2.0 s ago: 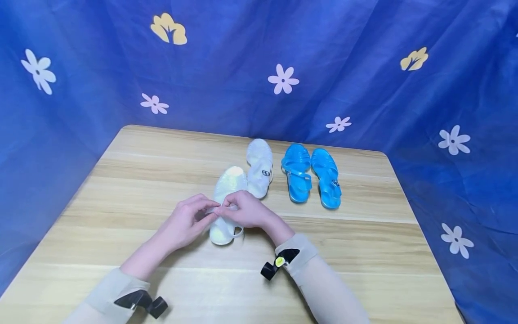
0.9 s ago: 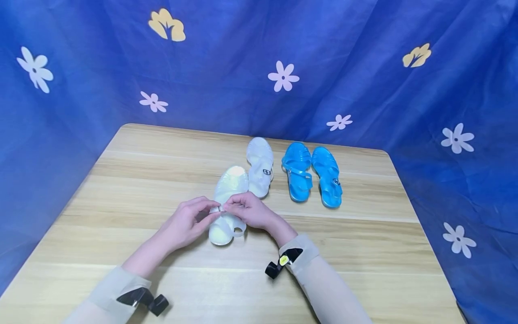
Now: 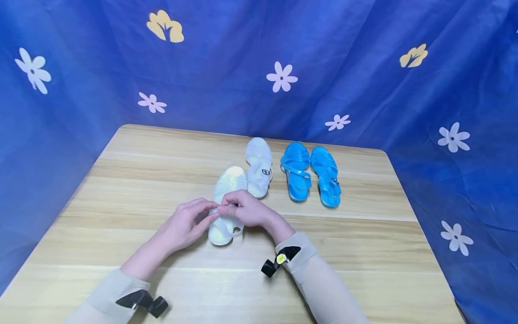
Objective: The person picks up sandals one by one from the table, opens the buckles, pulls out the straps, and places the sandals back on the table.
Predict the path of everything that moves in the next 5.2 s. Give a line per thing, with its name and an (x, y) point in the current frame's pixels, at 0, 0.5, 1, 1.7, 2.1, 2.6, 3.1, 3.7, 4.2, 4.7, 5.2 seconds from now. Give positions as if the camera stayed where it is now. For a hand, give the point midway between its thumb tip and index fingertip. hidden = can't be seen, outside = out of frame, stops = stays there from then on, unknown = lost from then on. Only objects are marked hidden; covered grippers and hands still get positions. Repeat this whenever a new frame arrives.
white sandal: (227, 205) (226, 206) (226, 205) (226, 205) (226, 205) (225, 206) (221, 197) (221, 183) (223, 174) (226, 170) (228, 167)
left hand: (205, 213) (195, 212) (196, 211) (192, 217) (195, 218) (195, 217) (192, 209) (191, 192) (195, 182) (199, 176) (201, 173)
right hand: (207, 213) (216, 208) (217, 205) (222, 214) (225, 220) (216, 222) (217, 210) (215, 195) (218, 183) (220, 177) (223, 175)

